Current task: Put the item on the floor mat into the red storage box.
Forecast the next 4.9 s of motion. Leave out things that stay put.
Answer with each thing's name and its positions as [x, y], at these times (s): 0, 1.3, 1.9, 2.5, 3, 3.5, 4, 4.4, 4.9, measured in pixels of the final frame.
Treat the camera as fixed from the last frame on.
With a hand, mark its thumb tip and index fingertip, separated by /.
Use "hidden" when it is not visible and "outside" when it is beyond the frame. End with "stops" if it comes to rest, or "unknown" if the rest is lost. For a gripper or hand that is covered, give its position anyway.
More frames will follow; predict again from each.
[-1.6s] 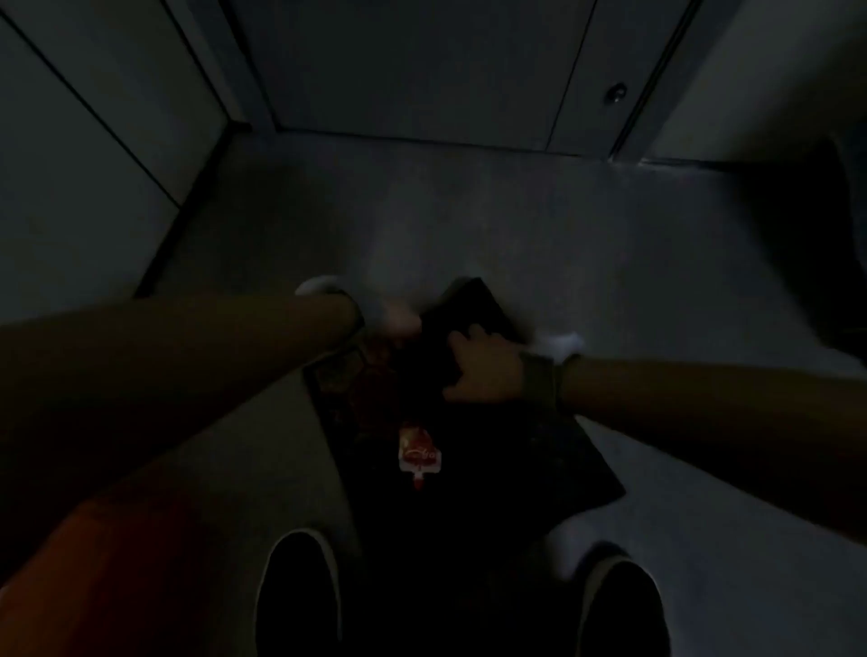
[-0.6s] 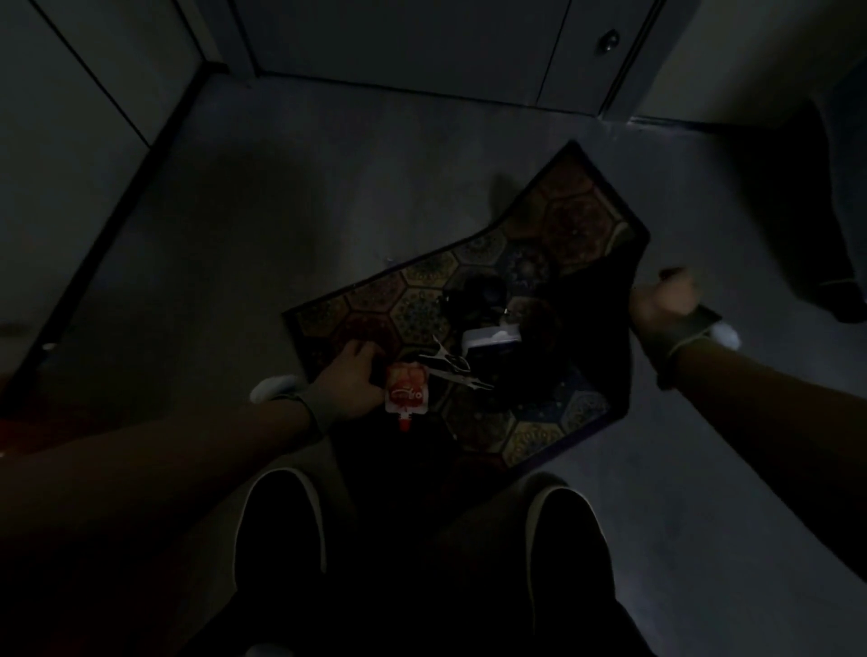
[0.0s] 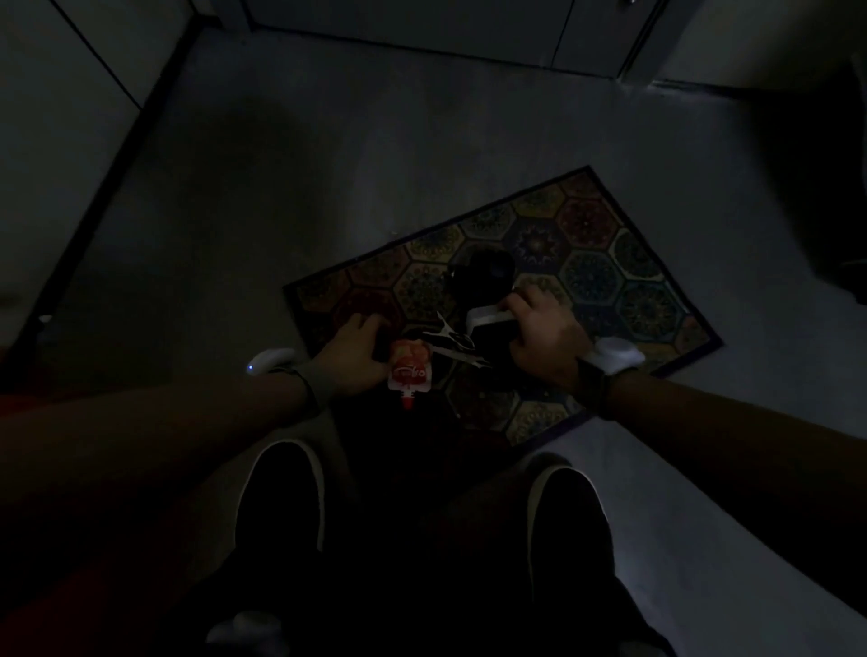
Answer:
red spouted drink pouch: [409, 367] [112, 426] outside outside hidden hidden hidden hidden hidden
small blue and white box: [490, 324] [267, 319] [28, 441] [57, 495] stops
small metal clip: [446, 332] [446, 332] [446, 332] [446, 332] [446, 332] [446, 332] [446, 332] [476, 345] [457, 323]
left hand: [388, 369]/[383, 329] [151, 417]/[115, 395] outside outside outside [395, 247]/[399, 240] [455, 350]/[470, 316] [466, 352]/[477, 322] [458, 328]/[449, 320]
right hand: [516, 339]/[507, 308] [241, 308]/[244, 300] outside outside [69, 297]/[71, 306] [441, 226]/[436, 233] [541, 330]/[531, 321] [552, 329]/[541, 317] [517, 306]/[520, 302]

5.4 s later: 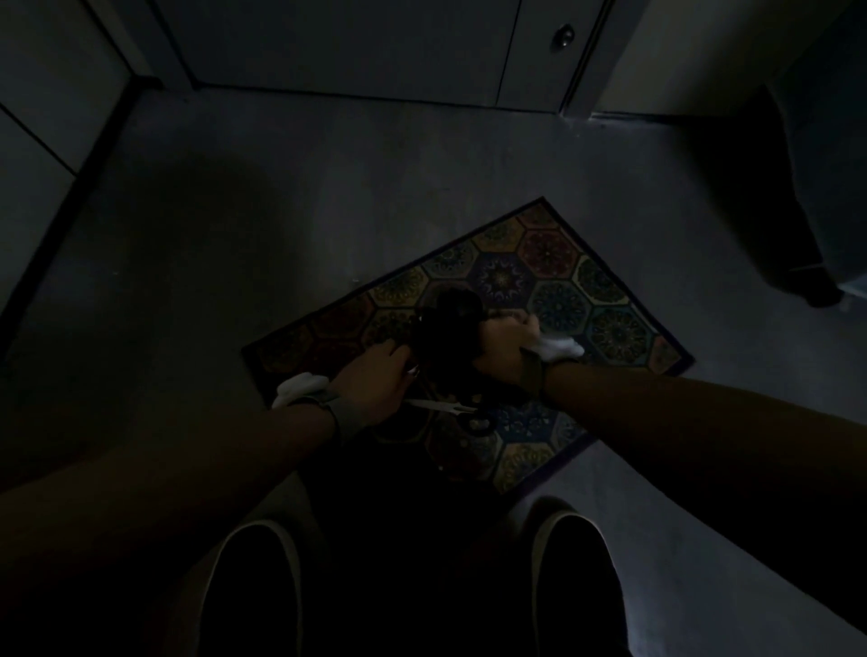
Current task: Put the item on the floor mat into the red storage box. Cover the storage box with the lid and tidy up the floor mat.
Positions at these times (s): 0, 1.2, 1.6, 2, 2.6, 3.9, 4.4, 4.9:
small metal clip: [412, 368] [393, 368] [346, 361] [107, 461] outside hidden hidden hidden
round black case: [477, 347] [500, 356] [452, 362] [243, 400] outside hidden hidden hidden
left hand: [415, 370]/[408, 364] [399, 370]/[387, 374] [345, 355]/[345, 365] [87, 445]/[104, 451] outside outside [314, 315]/[322, 308] [411, 416]/[417, 388]
right hand: [478, 357]/[482, 349] [489, 378]/[515, 339] [436, 345]/[442, 343] [196, 381]/[199, 387] outside outside [358, 259]/[354, 266] [541, 304]/[540, 308]

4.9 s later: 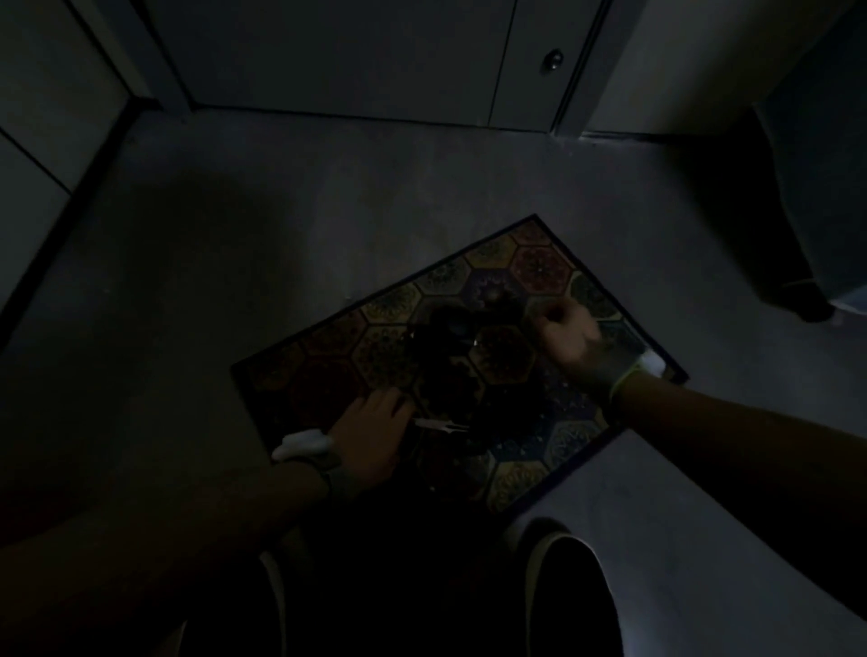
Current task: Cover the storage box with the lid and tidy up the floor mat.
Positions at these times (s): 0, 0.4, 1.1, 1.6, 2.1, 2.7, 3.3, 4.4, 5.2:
black-handled scissors: [448, 427] [448, 427] [422, 444] [365, 470] [180, 438] outside outside hidden hidden
black plug adapter: [457, 326] [457, 326] [446, 324] [477, 351] [314, 358] outside outside hidden hidden
left hand: [402, 436]/[408, 407] [407, 416]/[405, 401] [401, 440]/[396, 431] [347, 469]/[351, 463] [190, 480]/[201, 473] outside outside outside [339, 438]/[328, 384]
right hand: [532, 322]/[530, 326] [500, 363]/[496, 354] [450, 353]/[435, 305] [472, 382]/[487, 351] [254, 381]/[287, 351] outside outside [45, 385]/[49, 364] [424, 359]/[416, 299]

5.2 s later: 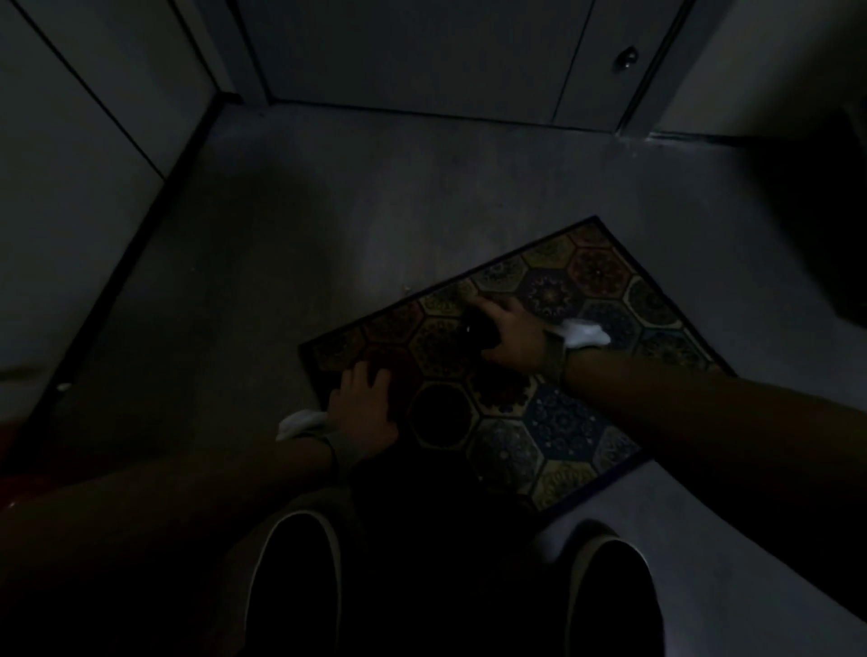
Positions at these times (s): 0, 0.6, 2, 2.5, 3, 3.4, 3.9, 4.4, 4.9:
small black gadget with metal ring: [478, 329] [425, 342] outside outside outside outside outside hidden hidden
left hand: [395, 422]/[386, 371] [362, 411]/[349, 366] outside outside unknown
right hand: [480, 353]/[475, 295] [419, 365]/[414, 339] outside outside unknown

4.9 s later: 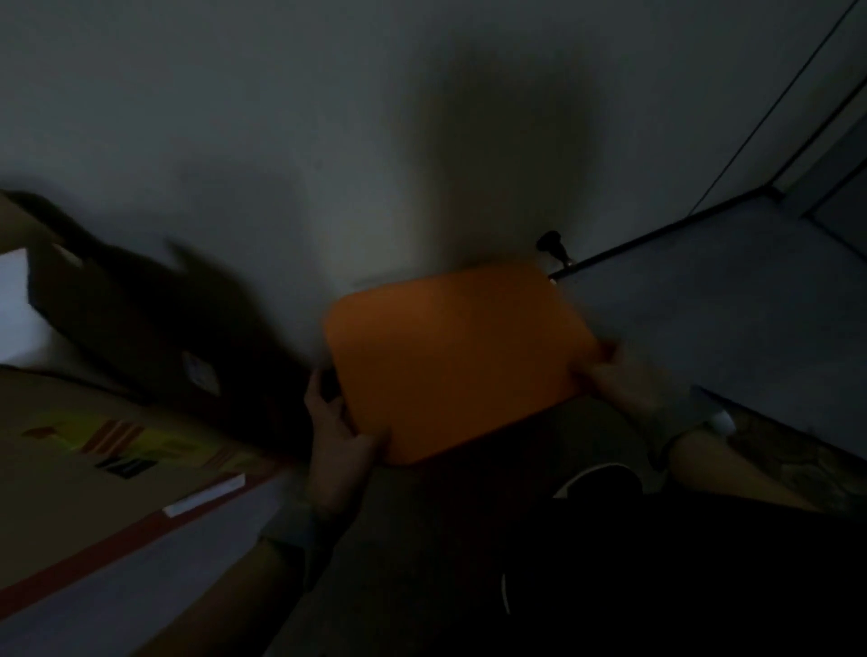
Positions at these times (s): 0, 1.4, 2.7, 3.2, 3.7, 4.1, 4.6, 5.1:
hexagon-patterned floor mat: [799, 461] [799, 461] [799, 461] [799, 461] [799, 461] [799, 461] outside outside
orange plastic lid: [458, 355] [464, 352] [462, 351] [464, 341] [546, 342] hidden hidden hidden
left hand: [391, 431]/[330, 364] [402, 425]/[364, 376] [416, 426]/[366, 373] [472, 420]/[457, 354] [746, 364]/[739, 332] [855, 555]/[859, 536] [739, 616]/[731, 619] [751, 490]/[759, 468]
right hand: [576, 368]/[587, 352] [559, 352]/[578, 335] [564, 356]/[590, 316] [526, 362]/[538, 322] [806, 330]/[802, 308] outside outside outside

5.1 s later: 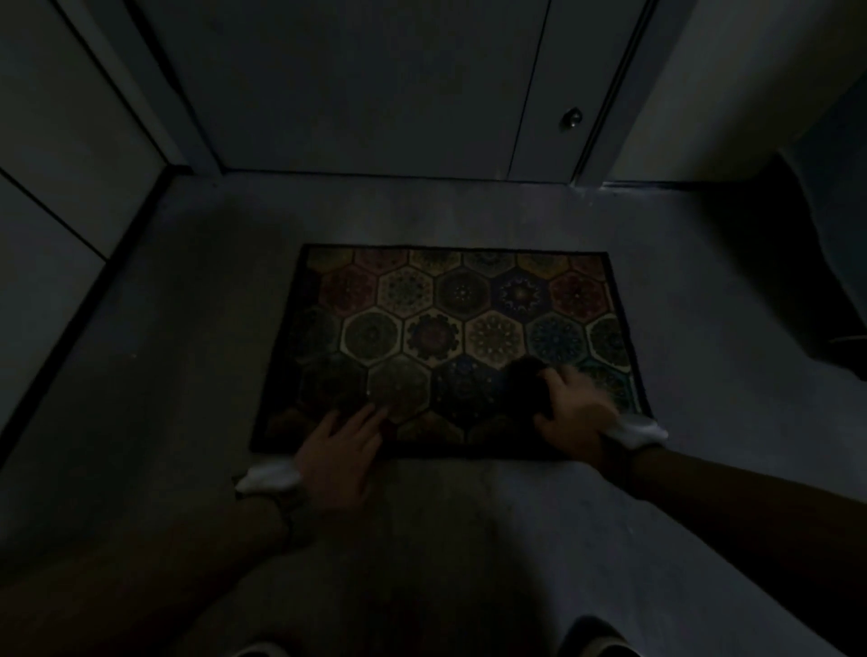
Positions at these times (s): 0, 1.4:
hexagon-patterned floor mat: [450, 341] [436, 262]
left hand: [363, 500]/[362, 454] [357, 376]/[352, 335]
right hand: [532, 416]/[541, 374] [529, 370]/[532, 329]

